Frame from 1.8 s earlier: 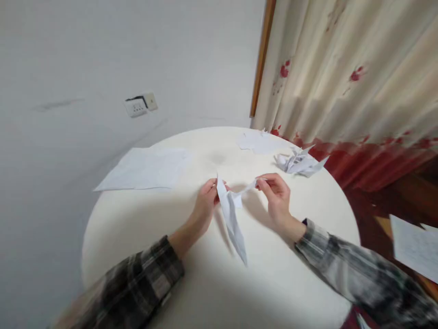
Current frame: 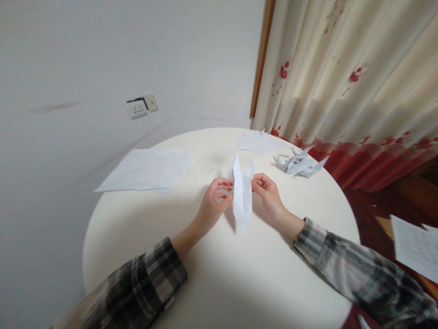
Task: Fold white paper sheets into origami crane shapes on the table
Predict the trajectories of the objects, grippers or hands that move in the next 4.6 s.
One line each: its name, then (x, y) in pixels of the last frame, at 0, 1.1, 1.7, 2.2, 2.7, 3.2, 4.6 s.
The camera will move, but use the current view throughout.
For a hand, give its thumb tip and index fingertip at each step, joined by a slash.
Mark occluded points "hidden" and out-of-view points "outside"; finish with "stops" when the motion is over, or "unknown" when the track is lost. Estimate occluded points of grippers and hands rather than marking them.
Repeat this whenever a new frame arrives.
left hand: (235, 194)/(231, 185) (227, 187)/(227, 196) (225, 185)/(223, 197) (225, 186)/(225, 195) (228, 186)/(230, 192) (235, 190)/(232, 191) (228, 186)/(226, 181)
right hand: (250, 181)/(251, 183) (244, 192)/(246, 192) (249, 198)/(243, 199) (248, 203)/(242, 203) (255, 189)/(249, 181) (244, 194)/(240, 194) (246, 185)/(242, 185)

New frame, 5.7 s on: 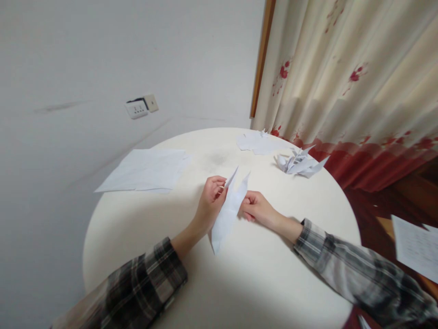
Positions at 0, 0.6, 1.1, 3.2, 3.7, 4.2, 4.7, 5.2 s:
creased white origami paper: (229, 208) (244, 190) (244, 194) (225, 203) (228, 201) (227, 201) (232, 193) (235, 188)
left hand: (230, 188)/(226, 182) (238, 198)/(242, 186) (233, 192)/(239, 185) (227, 186)/(228, 188) (229, 187)/(229, 183) (228, 190)/(231, 185) (228, 184)/(230, 184) (237, 197)/(230, 191)
right hand: (235, 207)/(236, 210) (239, 197)/(240, 199) (238, 202)/(239, 202) (240, 202)/(247, 197) (242, 196)/(251, 195) (242, 198)/(244, 193) (245, 192)/(244, 190) (240, 197)/(239, 193)

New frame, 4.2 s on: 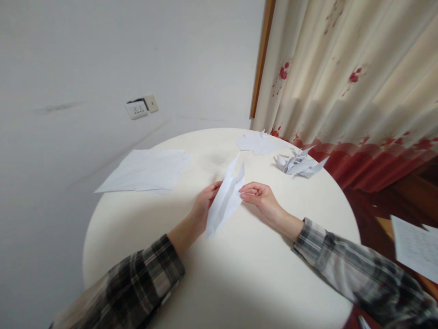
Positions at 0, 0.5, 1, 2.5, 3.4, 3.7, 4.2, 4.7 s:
creased white origami paper: (225, 199) (231, 192) (234, 187) (233, 190) (233, 187) (237, 187) (235, 193) (240, 188)
left hand: (226, 189)/(230, 184) (226, 182)/(229, 183) (235, 195)/(229, 190) (230, 190)/(225, 196) (222, 194)/(223, 197) (228, 197)/(228, 196) (220, 192)/(224, 194) (210, 194)/(213, 189)
right hand: (240, 197)/(242, 192) (243, 191)/(243, 189) (238, 196)/(237, 192) (236, 196)/(245, 197) (238, 195)/(246, 188) (246, 188)/(246, 191) (246, 195)/(243, 199) (258, 190)/(258, 195)

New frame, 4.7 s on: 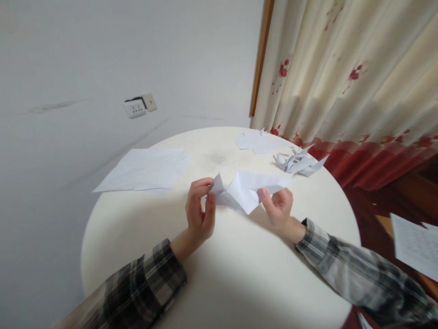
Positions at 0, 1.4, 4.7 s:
creased white origami paper: (243, 190) (239, 165) (228, 192)
left hand: (212, 197)/(215, 192) (199, 179)/(201, 190) unknown
right hand: (260, 191)/(261, 196) (281, 180)/(275, 185) (240, 213)/(225, 201)

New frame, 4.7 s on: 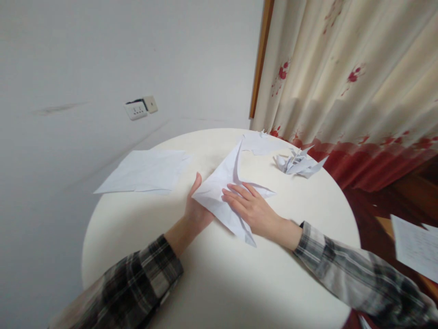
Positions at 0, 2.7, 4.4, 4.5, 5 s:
creased white origami paper: (226, 190) (226, 190) (243, 185) (255, 181) (246, 190)
right hand: (238, 211)/(223, 200) (235, 213)/(221, 205) (245, 203)/(242, 196) (250, 194)/(248, 186) (268, 178)/(258, 173)

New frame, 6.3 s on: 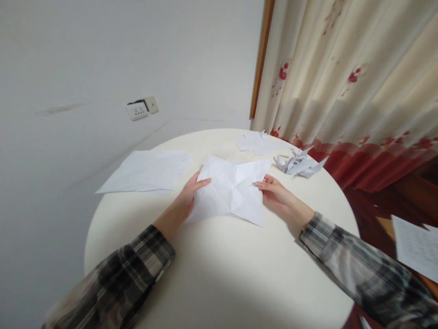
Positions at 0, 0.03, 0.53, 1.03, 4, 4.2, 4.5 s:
creased white origami paper: (231, 188) (231, 188) (229, 188) (243, 176) (229, 197) (228, 196) (228, 193)
left hand: (213, 182)/(213, 168) (213, 181)/(213, 168) (210, 179)/(210, 168) (218, 185)/(221, 181) (210, 189)/(214, 189) unknown
right hand: (256, 186)/(252, 174) (256, 186)/(252, 174) (257, 184)/(255, 172) (266, 175)/(269, 172) (258, 182)/(248, 185) (254, 191)/(246, 183) (250, 188)/(252, 178)

